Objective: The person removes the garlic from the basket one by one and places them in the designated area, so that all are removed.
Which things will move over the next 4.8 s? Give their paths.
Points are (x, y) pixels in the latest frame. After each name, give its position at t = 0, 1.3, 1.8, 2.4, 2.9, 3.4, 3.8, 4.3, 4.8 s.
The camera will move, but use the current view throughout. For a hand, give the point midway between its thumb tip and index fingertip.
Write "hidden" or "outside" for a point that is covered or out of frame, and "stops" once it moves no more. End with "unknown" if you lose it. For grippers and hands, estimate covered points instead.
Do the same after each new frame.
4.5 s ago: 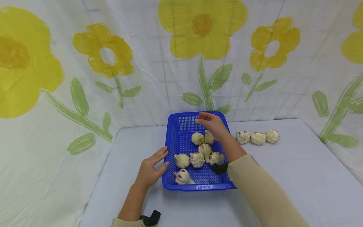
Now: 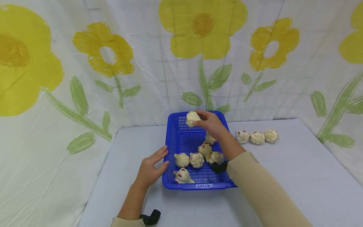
white garlic bulb: (193, 119) (275, 116) (291, 132) (288, 138) stops
right hand: (191, 116) (275, 114) (291, 130) (288, 136) stops

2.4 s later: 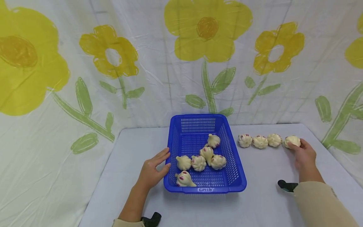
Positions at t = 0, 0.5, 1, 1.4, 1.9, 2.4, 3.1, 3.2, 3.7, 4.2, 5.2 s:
right hand: (291, 140) (289, 142) (289, 142) (288, 142) (288, 142) (289, 141) (291, 119) (283, 113) (223, 111) (189, 117) (180, 156)

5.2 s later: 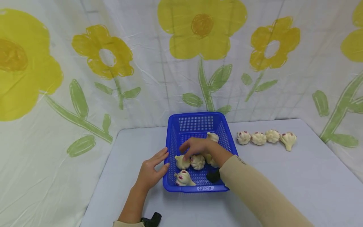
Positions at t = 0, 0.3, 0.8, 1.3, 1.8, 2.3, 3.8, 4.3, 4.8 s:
white garlic bulb: (183, 162) (182, 162) (182, 164) (182, 163) (181, 161) (182, 148) (271, 121) (300, 135) (301, 141)
right hand: (179, 155) (178, 159) (177, 163) (176, 163) (175, 160) (177, 145) (272, 118) (301, 130) unknown

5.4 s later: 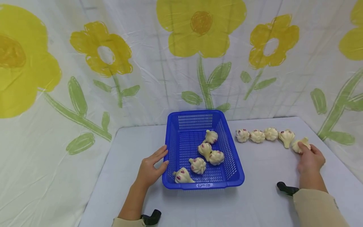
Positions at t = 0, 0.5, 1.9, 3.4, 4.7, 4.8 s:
right hand: (301, 143) (299, 142) (298, 142) (260, 119) (179, 163) (177, 165)

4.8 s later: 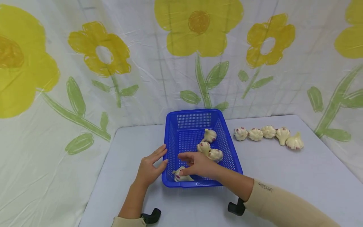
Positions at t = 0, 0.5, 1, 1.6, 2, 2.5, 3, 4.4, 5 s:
purple-streaked garlic bulb: (181, 175) (181, 174) (182, 174) (182, 174) (182, 173) (182, 169) (182, 164) (250, 134) (249, 143)
right hand: (176, 164) (175, 171) (177, 174) (177, 174) (177, 173) (176, 167) (177, 160) (251, 131) (250, 139)

